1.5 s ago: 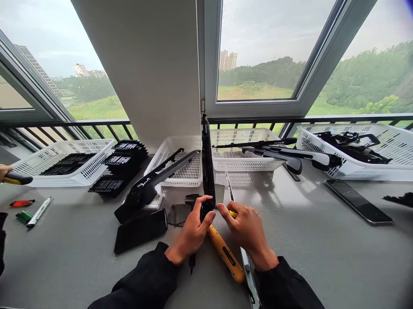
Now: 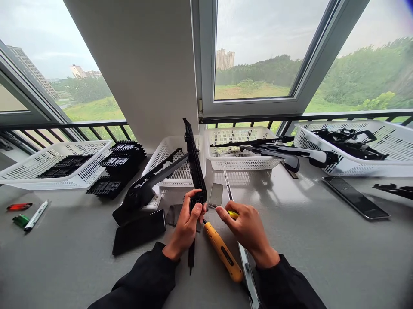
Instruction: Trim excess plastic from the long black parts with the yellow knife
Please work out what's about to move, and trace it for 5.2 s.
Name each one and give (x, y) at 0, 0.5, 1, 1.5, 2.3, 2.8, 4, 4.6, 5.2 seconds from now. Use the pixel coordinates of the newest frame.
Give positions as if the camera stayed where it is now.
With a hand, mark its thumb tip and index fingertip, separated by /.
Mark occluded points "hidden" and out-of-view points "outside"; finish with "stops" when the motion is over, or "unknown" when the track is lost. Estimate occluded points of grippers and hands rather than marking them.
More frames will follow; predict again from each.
long black plastic part: (195, 163) (197, 164) (207, 157) (212, 154) (215, 152) (213, 159) (221, 175) stops
yellow utility knife: (230, 213) (230, 215) (229, 215) (230, 214) (230, 218) (231, 218) (230, 221) (233, 218) (233, 217)
left hand: (201, 201)/(201, 192) (204, 204)/(204, 194) (212, 212)/(211, 198) (214, 215)/(214, 199) (215, 216)/(214, 201) (215, 217)/(215, 200) (220, 220)/(219, 206) (219, 220)/(218, 204) (217, 218)/(216, 203)
right hand: (215, 207)/(226, 221) (215, 207)/(227, 223) (214, 207)/(225, 223) (216, 208)/(228, 224) (214, 211)/(229, 227) (215, 212)/(226, 225) (214, 218)/(227, 229) (217, 213)/(230, 227) (217, 211)/(231, 225)

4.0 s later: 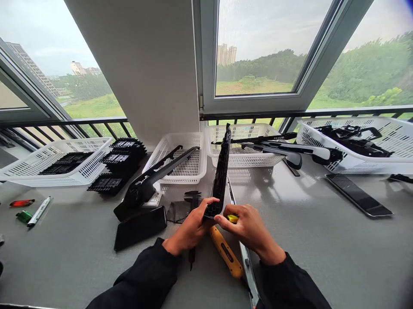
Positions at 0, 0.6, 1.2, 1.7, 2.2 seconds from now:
long black plastic part: (221, 172) (221, 172) (218, 172) (219, 174) (229, 178)
yellow utility knife: (231, 218) (234, 215) (234, 214) (240, 204) (246, 201)
left hand: (221, 217)/(219, 203) (219, 216)/(218, 201) (217, 215)/(216, 200) (220, 222)/(219, 202) (231, 234)/(231, 208)
right hand: (214, 215)/(227, 225) (217, 210)/(231, 224) (218, 208)/(231, 222) (225, 200)/(230, 209) (231, 196)/(233, 189)

